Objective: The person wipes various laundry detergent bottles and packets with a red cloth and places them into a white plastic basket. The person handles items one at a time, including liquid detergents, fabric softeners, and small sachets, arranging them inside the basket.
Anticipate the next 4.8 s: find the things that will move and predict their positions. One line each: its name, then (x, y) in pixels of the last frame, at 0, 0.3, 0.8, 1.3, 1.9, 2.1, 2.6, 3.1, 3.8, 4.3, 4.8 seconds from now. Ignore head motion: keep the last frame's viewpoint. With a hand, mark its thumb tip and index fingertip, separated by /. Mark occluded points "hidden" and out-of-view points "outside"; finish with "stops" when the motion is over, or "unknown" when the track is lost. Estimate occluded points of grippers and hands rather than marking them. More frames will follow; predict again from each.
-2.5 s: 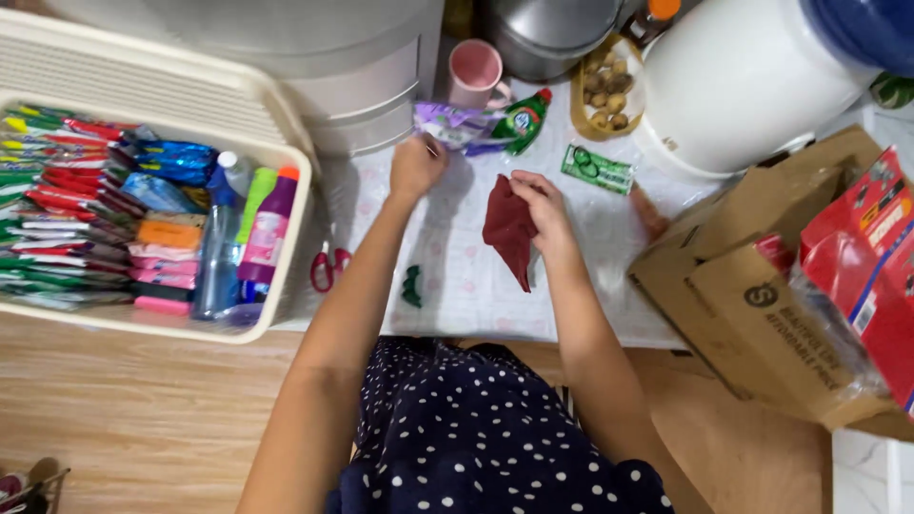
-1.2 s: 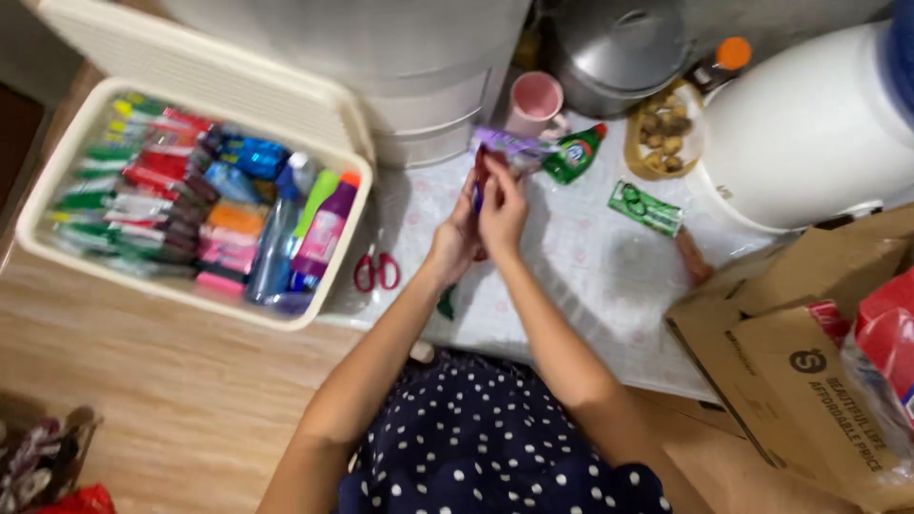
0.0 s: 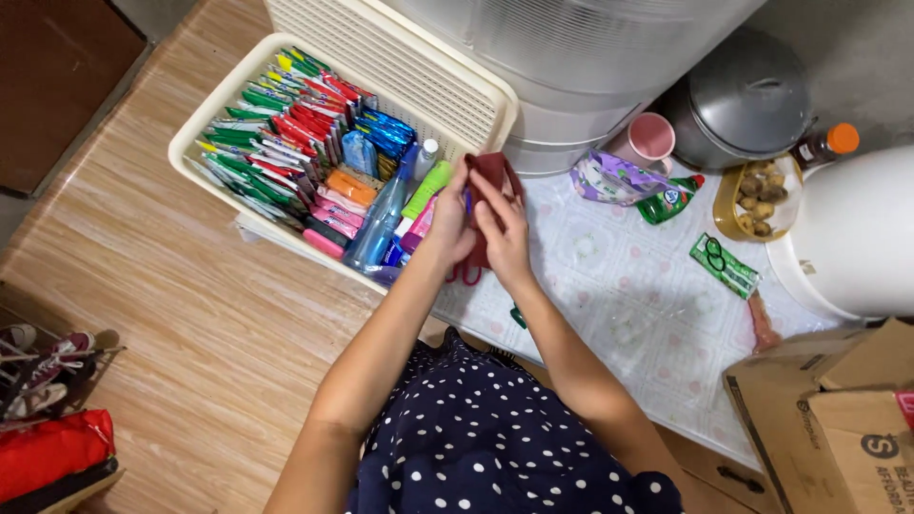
dark red cloth: (493, 183) (496, 234) (462, 227) (441, 238) (477, 237) (470, 239) (459, 253) (441, 227) (449, 233) (469, 222) (618, 266)
small blue packet: (468, 204) (460, 218) (378, 189) (378, 215) (392, 237) (371, 230) hidden hidden hidden hidden hidden
left hand: (458, 161)/(497, 162) (436, 180)/(472, 175) (357, 156)/(383, 143) (387, 217)/(374, 205) (378, 258)/(381, 239) (373, 253)/(383, 223) (387, 244)/(390, 246) (401, 268)/(392, 271) (403, 266)/(409, 263) (425, 262)/(422, 258) (608, 230)/(617, 229)
right hand: (481, 200)/(477, 174) (506, 176)/(503, 157) (454, 169)/(447, 166) (393, 211)/(397, 209) (401, 236)/(400, 222) (399, 243)/(394, 237) (381, 246)/(396, 238) (408, 192)/(420, 193) (414, 190)/(427, 191) (476, 176)/(469, 176) (662, 232)/(649, 227)

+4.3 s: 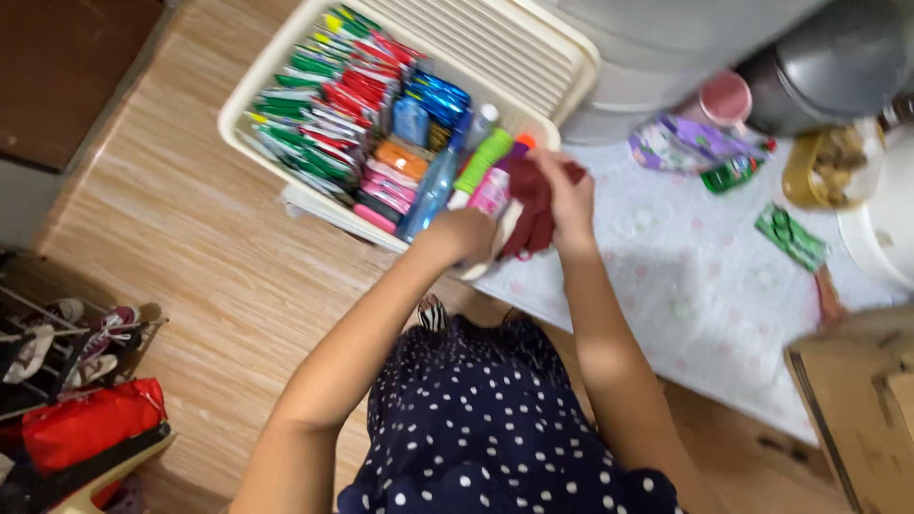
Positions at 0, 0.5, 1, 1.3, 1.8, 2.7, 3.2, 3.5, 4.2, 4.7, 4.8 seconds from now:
dark red cloth: (531, 204) (683, 244) (747, 240) (759, 241) (806, 217) (697, 187) (576, 173) (481, 257) (535, 177) (500, 173) (486, 174)
green dish soap bottle with red cap: (733, 171) (733, 171) (717, 145) (714, 140) (786, 182) (643, 248) (536, 181) (406, 178) (422, 155) (399, 143) (407, 153)
left hand: (481, 247)/(475, 241) (678, 207)/(686, 205) (704, 186)/(720, 144) (698, 158)/(717, 128) (751, 192)/(757, 194) (611, 207)/(623, 221) (568, 203)/(524, 178) (435, 176)/(411, 166) (442, 158)/(424, 136) (419, 156)/(390, 121) (422, 181)/(397, 133)
right hand: (541, 154)/(531, 153) (735, 206)/(720, 201) (799, 215)/(785, 207) (810, 211)/(792, 204) (791, 215)/(823, 190) (707, 177)/(689, 152) (566, 156)/(560, 148) (464, 211)/(458, 204) (515, 134)/(511, 126) (469, 149)/(466, 140) (459, 155)/(455, 145)

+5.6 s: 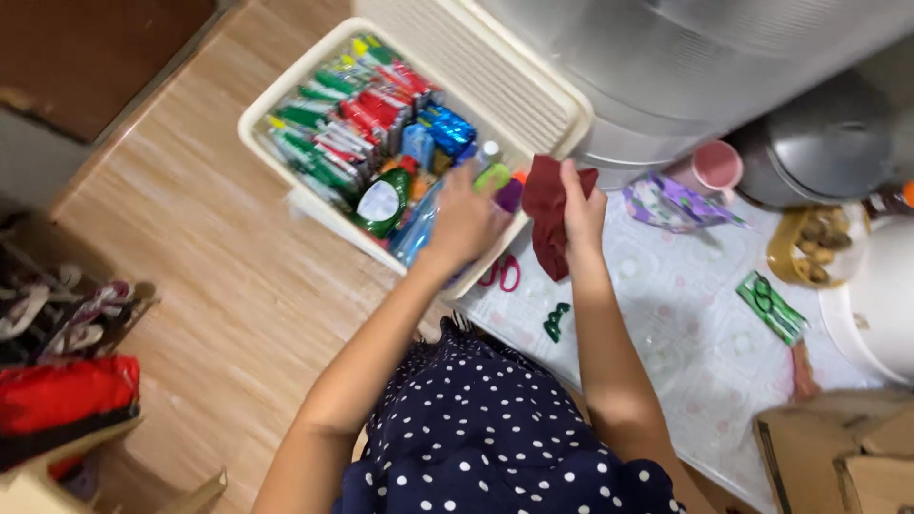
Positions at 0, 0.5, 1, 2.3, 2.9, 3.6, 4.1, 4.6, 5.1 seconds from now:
dark red cloth: (548, 211) (669, 263) (689, 276) (601, 232) (555, 267) (602, 270) (502, 231) (519, 237) (509, 224)
purple floral refill pouch: (674, 204) (674, 204) (642, 241) (551, 217) (561, 211) (540, 191) (468, 131) (442, 187) (435, 197)
left hand: (505, 218)/(495, 171) (631, 238)/(642, 196) (654, 235)/(659, 184) (551, 202)/(571, 196) (536, 204)/(562, 200) (517, 139)/(532, 136) (458, 74)/(454, 77) (457, 143)/(453, 142) (435, 181)/(429, 146)
right hand: (571, 164)/(557, 170) (684, 226)/(760, 209) (685, 228)/(690, 225) (584, 180)/(593, 148) (588, 210)/(577, 199) (556, 241)/(538, 208) (521, 148)/(511, 147) (508, 176)/(510, 176) (478, 153)/(485, 147)

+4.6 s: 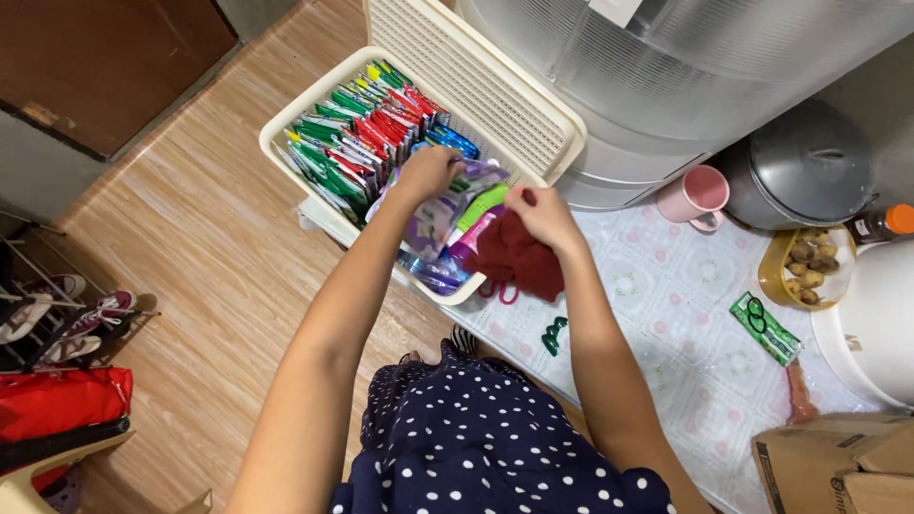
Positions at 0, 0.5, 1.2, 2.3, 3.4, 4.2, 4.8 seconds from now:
dark red cloth: (517, 256) (508, 243) (504, 248) (512, 245) (481, 198) (477, 195) (479, 191)
purple floral refill pouch: (446, 207) (437, 211) (440, 205) (468, 207) (411, 160) (415, 151) (419, 145)
left hand: (462, 164)/(458, 164) (439, 198)/(435, 165) (416, 216)/(426, 165) (455, 214)/(458, 198) (380, 212)/(390, 164) (400, 200)/(390, 160) (394, 193)/(395, 141)
right hand: (508, 196)/(511, 197) (481, 174)/(488, 169) (470, 173)/(467, 159) (497, 211)/(478, 192) (448, 129)/(424, 116) stops

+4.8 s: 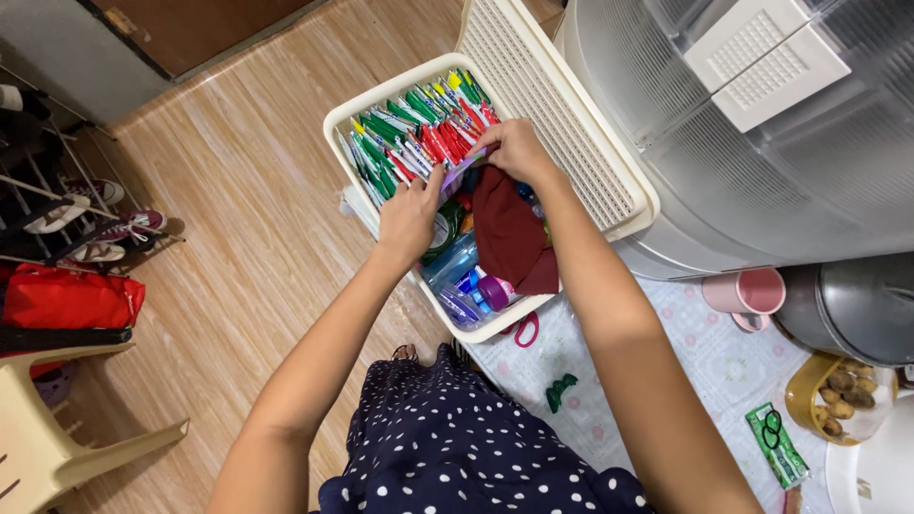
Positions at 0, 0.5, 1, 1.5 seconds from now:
purple floral refill pouch: (460, 173) (458, 174) (455, 176) (444, 189)
left hand: (422, 216)/(435, 165) (423, 201)/(437, 169) (422, 203)/(460, 153) (422, 202)/(420, 183)
right hand: (490, 161)/(471, 147) (483, 168)/(474, 139) (494, 161)/(476, 136) (493, 149)/(490, 141)

